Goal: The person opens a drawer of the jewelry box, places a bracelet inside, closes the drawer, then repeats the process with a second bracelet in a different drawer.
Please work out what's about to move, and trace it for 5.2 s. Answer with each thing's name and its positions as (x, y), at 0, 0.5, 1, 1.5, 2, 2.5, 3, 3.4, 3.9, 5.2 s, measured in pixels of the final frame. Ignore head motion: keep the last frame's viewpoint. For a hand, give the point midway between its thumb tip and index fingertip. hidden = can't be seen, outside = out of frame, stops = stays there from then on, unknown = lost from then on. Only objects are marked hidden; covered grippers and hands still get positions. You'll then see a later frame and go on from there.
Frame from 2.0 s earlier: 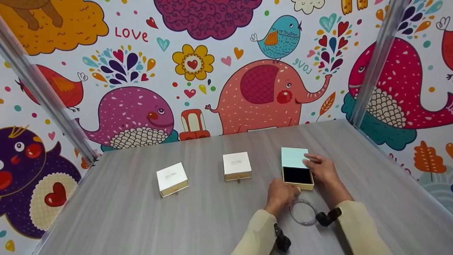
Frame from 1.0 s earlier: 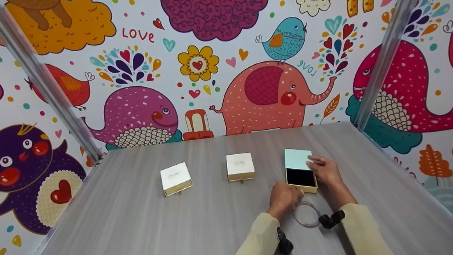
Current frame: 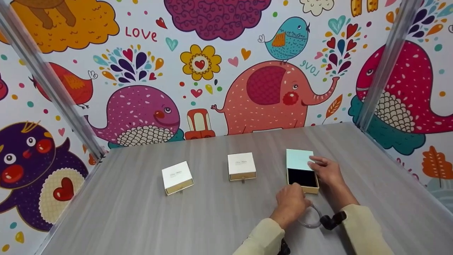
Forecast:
translucent lilac bangle bracelet: (309, 215) (309, 215) (309, 214) (309, 217) (309, 217) (307, 213) (309, 201) (306, 192) (300, 180) (301, 178)
left hand: (308, 208) (301, 214) (298, 213) (297, 212) (298, 211) (296, 207) (298, 194) (294, 188) (287, 180) (292, 176)

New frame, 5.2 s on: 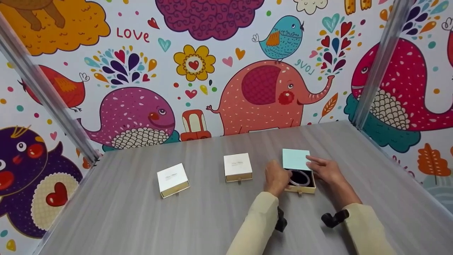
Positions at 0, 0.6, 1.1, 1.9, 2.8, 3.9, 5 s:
left hand: (289, 177) (285, 176) (289, 177) (299, 188) (301, 199) (300, 197) (299, 191)

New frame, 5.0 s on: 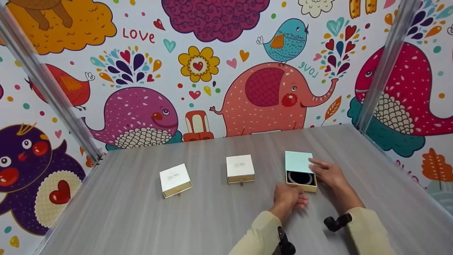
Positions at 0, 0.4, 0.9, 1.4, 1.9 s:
left hand: (301, 194) (301, 192) (300, 190) (299, 187) (300, 182)

